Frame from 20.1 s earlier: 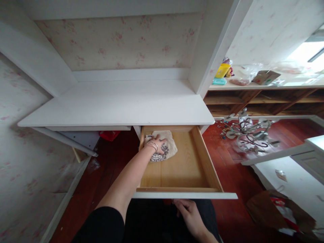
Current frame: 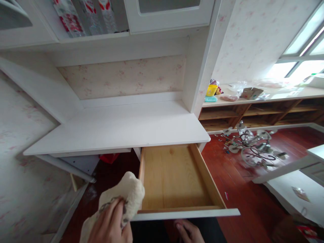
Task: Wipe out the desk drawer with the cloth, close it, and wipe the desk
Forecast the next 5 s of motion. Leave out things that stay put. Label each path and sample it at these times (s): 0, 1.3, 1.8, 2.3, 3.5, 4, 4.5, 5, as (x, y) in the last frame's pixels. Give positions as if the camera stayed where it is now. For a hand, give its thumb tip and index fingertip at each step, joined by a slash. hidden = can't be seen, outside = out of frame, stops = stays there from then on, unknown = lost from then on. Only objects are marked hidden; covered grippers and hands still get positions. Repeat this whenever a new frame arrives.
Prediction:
cream patterned cloth: (117, 202) (189, 198) (137, 179) (143, 157) (185, 215) (229, 207) (213, 179) (200, 157)
white-fronted wooden drawer: hidden (172, 176) (176, 183) (174, 186) (174, 183) (175, 182) stops
left hand: (121, 218)/(124, 197) (197, 219)/(199, 203) (127, 176)/(129, 166) (140, 166)/(146, 158) (194, 239)/(203, 221) (244, 235)/(250, 228) (224, 183)/(223, 184) (210, 163)/(213, 165)

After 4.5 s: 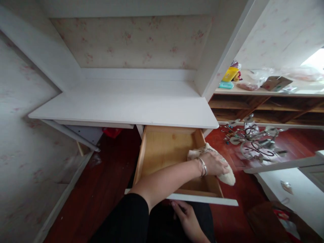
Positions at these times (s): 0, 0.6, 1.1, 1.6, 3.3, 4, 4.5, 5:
cream patterned cloth: (214, 163) (204, 142) (219, 179) (160, 193) hidden (137, 162) (147, 134) (153, 131)
white-fronted wooden drawer: (176, 161) (176, 163) (173, 160) (179, 163) (175, 144) (172, 132) stops
left hand: (224, 167)/(222, 169) (214, 148)/(215, 150) (216, 193)/(229, 188) (159, 208)/(166, 207) unknown
right hand: (173, 201)/(169, 206) (172, 201)/(168, 206) (173, 201)/(169, 207) (172, 204)/(169, 209) (171, 160)/(168, 163) (169, 134)/(167, 135) (211, 106)/(214, 104) (209, 112)/(211, 115)

